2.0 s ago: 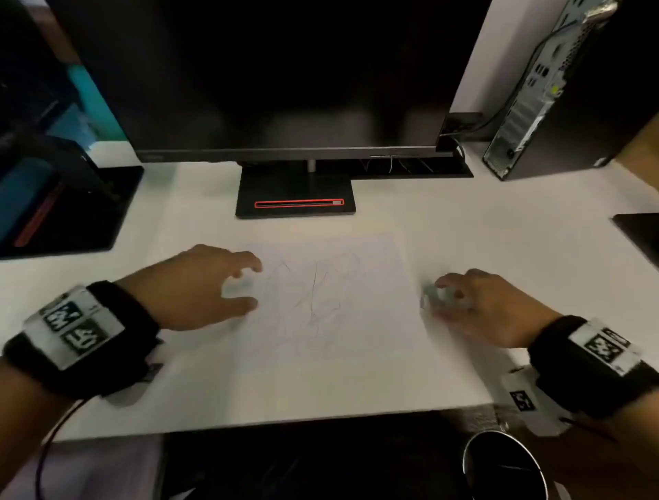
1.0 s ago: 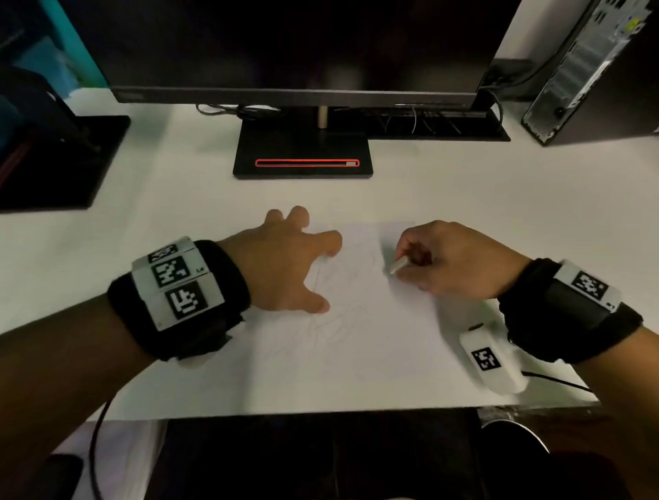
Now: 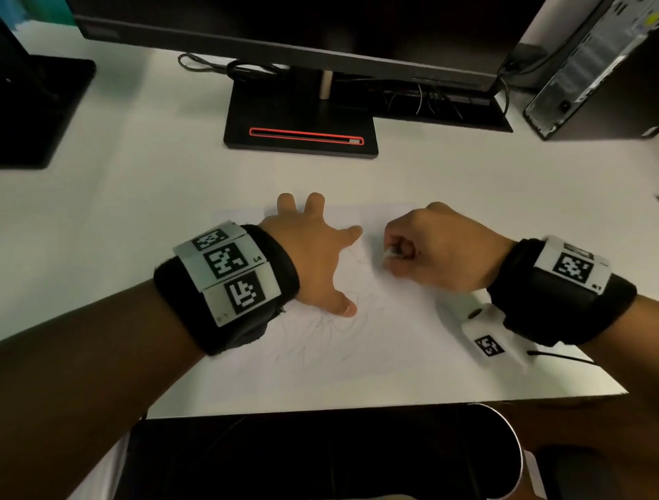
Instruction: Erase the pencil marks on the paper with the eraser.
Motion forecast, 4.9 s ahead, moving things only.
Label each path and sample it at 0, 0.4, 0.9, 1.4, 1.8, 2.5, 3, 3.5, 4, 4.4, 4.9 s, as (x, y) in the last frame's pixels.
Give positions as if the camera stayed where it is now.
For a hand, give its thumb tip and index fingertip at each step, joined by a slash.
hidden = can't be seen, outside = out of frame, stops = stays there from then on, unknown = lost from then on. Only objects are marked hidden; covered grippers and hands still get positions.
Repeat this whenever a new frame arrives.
small white eraser: (390, 253) (403, 239) (399, 233) (397, 225) (380, 251) (392, 230) (391, 224) (392, 211) (382, 219) (388, 221) (395, 214)
right hand: (389, 257)/(401, 257) (398, 246)/(414, 248) (395, 240)/(411, 245) (391, 231)/(406, 235) (379, 254)/(396, 257) (390, 237)/(404, 237) (391, 230)/(401, 233) (387, 220)/(402, 220) (379, 225)/(393, 227) (385, 228)/(401, 228) (391, 220)/(409, 219)

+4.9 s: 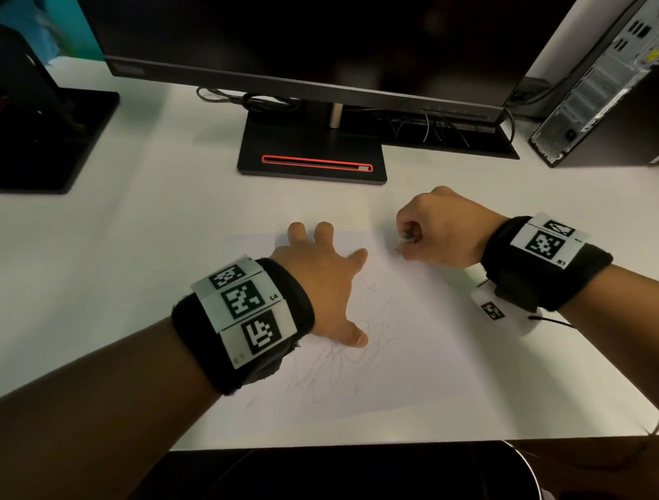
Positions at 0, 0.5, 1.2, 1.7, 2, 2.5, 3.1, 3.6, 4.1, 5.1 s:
small white eraser: (405, 240) (392, 234) (381, 248) (371, 257) (370, 261) (371, 258) (378, 250) (373, 257) (380, 273) (381, 284)
left hand: (367, 336)/(362, 249) (365, 336)/(361, 250) (365, 336)/(361, 250) (364, 339)/(343, 250) (363, 338)/(344, 250) (363, 338)/(343, 251) (363, 339)/(343, 252) (363, 340)/(345, 251) (362, 340)/(344, 252) (366, 340)/(367, 255)
right hand: (400, 246)/(418, 245) (390, 240)/(407, 242) (380, 255)/(397, 255) (371, 249)/(410, 252) (369, 247)/(409, 261) (370, 244)/(405, 263) (374, 238)/(405, 258) (367, 247)/(403, 261) (374, 263)/(412, 274) (374, 272)/(414, 288)

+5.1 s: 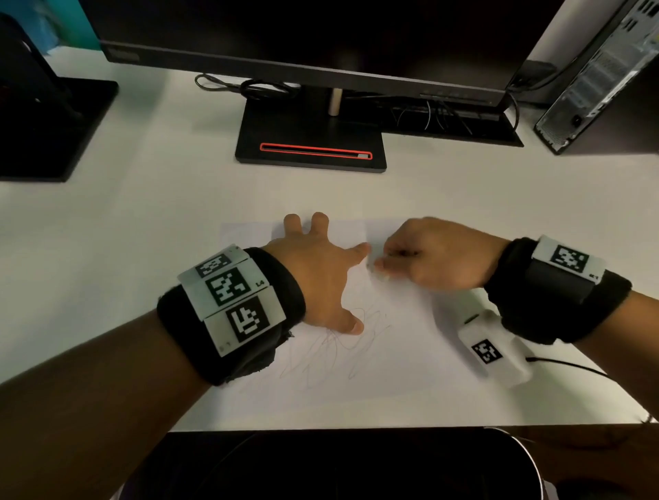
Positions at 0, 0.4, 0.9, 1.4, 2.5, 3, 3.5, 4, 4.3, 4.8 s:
small white eraser: (379, 271) (383, 260) (374, 258) (376, 265) (379, 304) (368, 288) (374, 289) (378, 299) (373, 315) (373, 327)
left hand: (363, 327)/(365, 242) (363, 326)/(365, 241) (361, 328)/(365, 244) (361, 327)/(364, 243) (359, 325)/(364, 240) (361, 326)/(365, 241) (364, 319)/(372, 249) (364, 359)/(371, 249) stops
right hand: (372, 259)/(412, 274) (374, 252)/(413, 267) (366, 246)/(404, 267) (368, 255)/(406, 272) (378, 285)/(419, 298) (365, 270)/(407, 285) (370, 277)/(404, 298) (371, 285)/(414, 298) (369, 299)/(412, 310) (369, 310)/(413, 321)

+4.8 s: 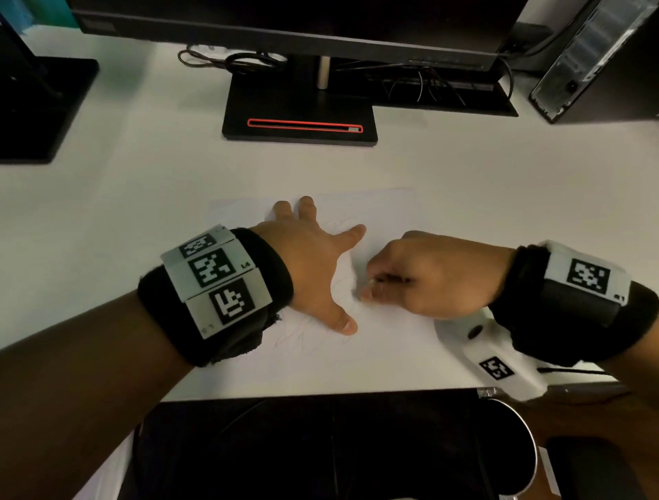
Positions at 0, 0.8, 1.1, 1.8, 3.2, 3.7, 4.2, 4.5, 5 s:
small white eraser: (364, 297) (374, 302) (381, 295) (382, 279) (383, 272) (381, 282) (369, 299) (369, 302) (372, 292)
left hand: (355, 329)/(361, 222) (355, 327)/(360, 221) (355, 327)/(360, 221) (359, 320)/(359, 216) (360, 326)/(362, 229) (353, 341)/(357, 237) (356, 335)/(357, 232) stops
right hand: (361, 280)/(404, 290) (370, 288)/(415, 295) (373, 283)/(418, 289) (374, 270)/(413, 279) (378, 269)/(414, 280) (380, 287)/(399, 289) (368, 304)/(383, 311) (365, 308)/(379, 314) (367, 297)/(386, 302)

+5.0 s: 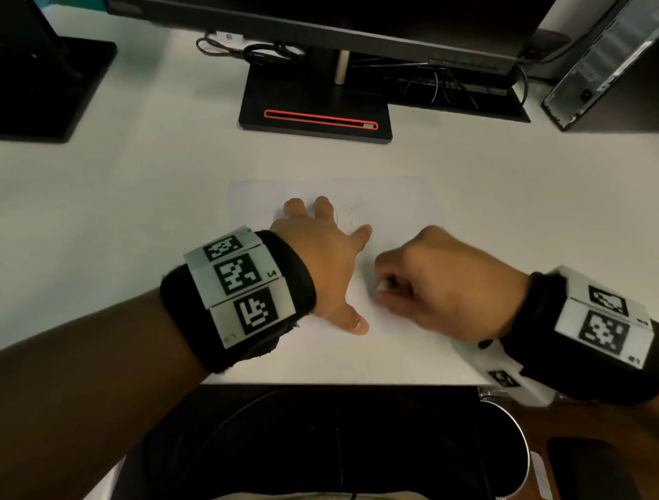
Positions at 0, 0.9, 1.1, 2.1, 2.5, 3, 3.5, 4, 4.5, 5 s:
small white eraser: (384, 286) (374, 290) (386, 262) (367, 267) (373, 232) (365, 241) (360, 229) (363, 210) (363, 194) (363, 192)
left hand: (369, 323)/(368, 222) (370, 324)/(369, 222) (370, 323)/(367, 221) (364, 328)/(340, 217) (364, 328)/(322, 230) (363, 326)/(324, 226) (363, 326)/(321, 226) (362, 326)/(324, 219) (362, 329)/(327, 214) (366, 332)/(331, 217)
right hand: (379, 290)/(398, 296) (373, 295)/(392, 302) (382, 264)/(400, 272) (367, 269)/(380, 276) (367, 236)/(393, 241) (361, 245)/(384, 248) (360, 228)/(387, 233) (358, 213)/(380, 217) (357, 197)/(383, 201) (356, 190)/(381, 198)

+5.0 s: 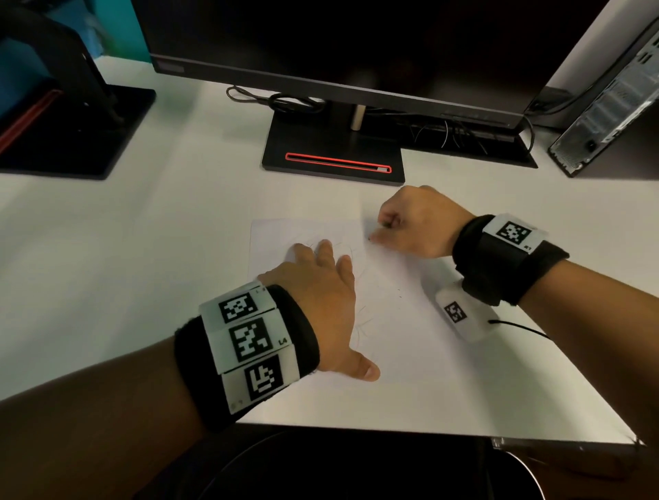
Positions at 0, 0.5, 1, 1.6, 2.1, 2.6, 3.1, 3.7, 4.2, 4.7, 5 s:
small white eraser: (377, 233) (370, 242) (368, 232) (353, 243) (364, 251) (370, 248) (376, 257) (375, 289) (383, 288) (395, 296) (393, 295)
left hand: (378, 375)/(346, 256) (342, 336)/(339, 235) (344, 334)/(339, 235) (345, 334)/(339, 237) (344, 333)/(337, 234) (345, 333)/(338, 234) (345, 333)/(338, 233) (344, 332)/(338, 232) (344, 332)/(338, 232) (352, 331)/(374, 244) (351, 375)/(367, 262)
right hand: (370, 231)/(395, 239) (366, 241)/(402, 249) (361, 231)/(393, 240) (347, 243)/(378, 250) (357, 254)/(387, 260) (363, 252)/(394, 258) (369, 263)/(397, 268) (371, 292)/(399, 296) (378, 290)/(407, 294) (388, 298)/(415, 308) (388, 296)/(417, 303)

